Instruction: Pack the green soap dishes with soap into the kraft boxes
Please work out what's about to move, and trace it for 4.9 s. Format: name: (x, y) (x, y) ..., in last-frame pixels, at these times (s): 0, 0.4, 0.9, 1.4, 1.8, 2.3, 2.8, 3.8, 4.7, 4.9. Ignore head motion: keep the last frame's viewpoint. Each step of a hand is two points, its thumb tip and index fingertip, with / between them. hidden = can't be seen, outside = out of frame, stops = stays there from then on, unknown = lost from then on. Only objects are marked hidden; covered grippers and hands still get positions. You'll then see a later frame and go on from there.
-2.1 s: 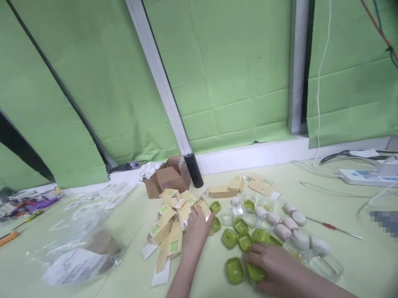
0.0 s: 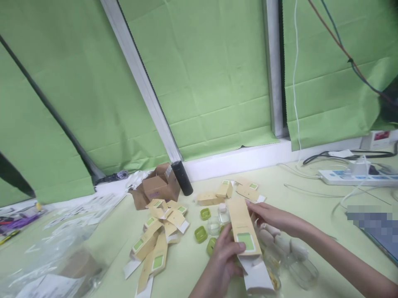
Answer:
kraft box with green label: (243, 230) (228, 223) (231, 224) (235, 225) (237, 225) (239, 232) (240, 234) (292, 192) stops
green soap dish lid: hidden hidden hidden hidden hidden hidden hidden (228, 255) (242, 239) (241, 239)
left hand: (244, 247)/(238, 219) (224, 231)/(215, 219) (232, 235)/(225, 214) (243, 244)/(224, 213) (245, 250)/(227, 215) (241, 253)/(226, 219) (246, 253)/(234, 219) (213, 231)/(210, 223) (240, 240)/(243, 236) (239, 242)/(243, 238)
right hand: (245, 205)/(240, 210) (243, 264)/(227, 258) (239, 240)/(233, 226) (242, 248)/(232, 199) (236, 225)/(231, 199) (237, 221)/(231, 220) (237, 236)/(229, 228) (235, 267)/(234, 263) (266, 285)/(263, 278) (261, 258)/(257, 255)

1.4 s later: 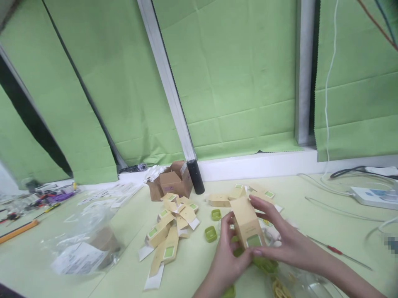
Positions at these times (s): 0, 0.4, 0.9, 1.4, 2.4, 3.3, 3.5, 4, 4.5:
kraft box with green label: (249, 228) (252, 228) (253, 236) (254, 237) (316, 205) stops
green soap dish lid: hidden hidden hidden hidden (238, 257) (256, 242) (255, 242) (262, 248) (263, 257)
left hand: (258, 247)/(239, 214) (261, 253)/(243, 216) (255, 256)/(240, 220) (261, 257)/(249, 221) (226, 230)/(224, 221) (255, 243)/(257, 240) (253, 245)/(257, 242) (256, 247)/(263, 250) (258, 253)/(268, 258)
right hand: (257, 251)/(249, 201) (252, 227)/(248, 201) (253, 223)/(246, 222) (253, 238)/(244, 229) (246, 270)/(244, 265) (279, 296)/(276, 288) (276, 266)/(271, 263) (265, 252)/(262, 257) (270, 262)/(262, 268)

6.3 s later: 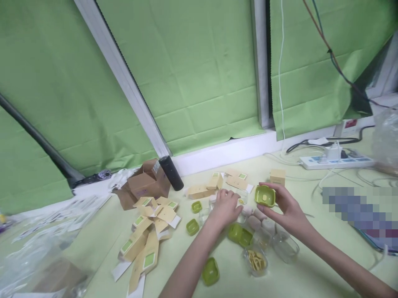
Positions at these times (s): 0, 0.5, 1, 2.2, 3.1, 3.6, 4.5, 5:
green soap dish lid: (265, 196) (264, 199) (270, 196) (266, 239) (268, 245) (270, 237) (257, 246) (260, 247)
pale pink soap: (247, 211) hidden hidden (253, 234) (255, 237) (258, 232) (247, 244) (248, 240)
yellow hanging loop: hidden hidden hidden (277, 244) (278, 247) (274, 247) (266, 247) (270, 247)
right hand: (260, 205)/(260, 187) (260, 206)/(260, 188) (264, 203)/(264, 187) (259, 247)/(248, 227) (262, 249)/(250, 232) (259, 238)/(252, 222) (252, 259)/(245, 232) (254, 254)/(253, 236)

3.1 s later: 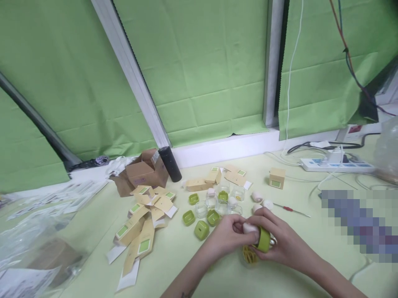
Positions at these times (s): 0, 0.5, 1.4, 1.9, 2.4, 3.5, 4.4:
green soap dish lid: (263, 240) (266, 232) (253, 240) (256, 241) (257, 242) (242, 251) (239, 253)
pale pink soap: (251, 231) (255, 227) (239, 238) (241, 235) (243, 237) (243, 242) (242, 246)
yellow hanging loop: (273, 242) (269, 242) (262, 242) (265, 242) (267, 246) hidden hidden
left hand: (259, 238)/(254, 233) (261, 229)/(256, 218) (240, 232)/(238, 233) (248, 235)/(241, 231) (250, 239)/(246, 230) (251, 246)/(247, 235) (255, 251)/(243, 243)
right hand: (257, 243)/(246, 226) (255, 233)/(250, 217) (247, 251)/(241, 226) (249, 248)/(249, 230) (248, 253)/(247, 229) (258, 250)/(253, 246) (258, 250)/(250, 248)

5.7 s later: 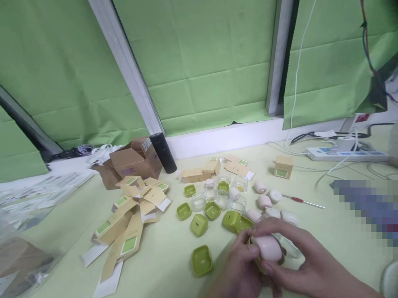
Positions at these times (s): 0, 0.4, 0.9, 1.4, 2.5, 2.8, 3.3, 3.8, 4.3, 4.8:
green soap dish lid: (261, 263) (255, 256) (256, 255) (257, 254) (259, 262) (272, 219) (302, 213) (317, 254) (311, 258) hidden
pale pink soap: (267, 248) (272, 266) (274, 268) (275, 269) (257, 249) (260, 218) (291, 217) hidden hidden hidden
clear soap dish cup: hidden hidden hidden hidden hidden (291, 255) (291, 255) (310, 266) (304, 268) hidden
yellow hanging loop: hidden hidden hidden hidden hidden hidden (317, 211) (327, 249) (314, 252) hidden
left hand: (258, 249)/(267, 235) (269, 280)/(276, 240) (274, 275)/(278, 250) (266, 276)/(274, 246) (246, 239)/(266, 224) (204, 283)/(198, 248) outside/(257, 230) (336, 291)/(300, 236) (335, 296)/(298, 242) (213, 170)/(208, 163)
right hand: (264, 260)/(254, 239) (266, 269)/(257, 267) (274, 270)/(261, 275) (273, 267)/(258, 262) (263, 270)/(250, 234) (260, 231)/(255, 203) (298, 228)/(288, 200) (323, 273)/(295, 239) (318, 282)/(288, 247) unknown

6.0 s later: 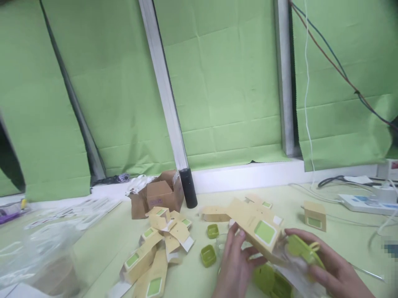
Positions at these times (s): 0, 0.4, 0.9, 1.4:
green soap dish lid: (304, 252) (294, 226) hidden hidden
pale pink soap: (296, 262) (289, 233) hidden hidden
clear soap dish cup: (294, 265) (288, 235) hidden hidden
kraft box with green label: (258, 228) (301, 295) (290, 288) (298, 291)
yellow hanging loop: (313, 248) (307, 230) hidden hidden
left hand: (243, 228)/(239, 218) outside/(270, 253) (283, 289)/(272, 251) (285, 284)/(277, 254)
right hand: (300, 262)/(284, 234) (301, 232)/(287, 217) (294, 235)/(283, 243) (291, 243)/(283, 250)

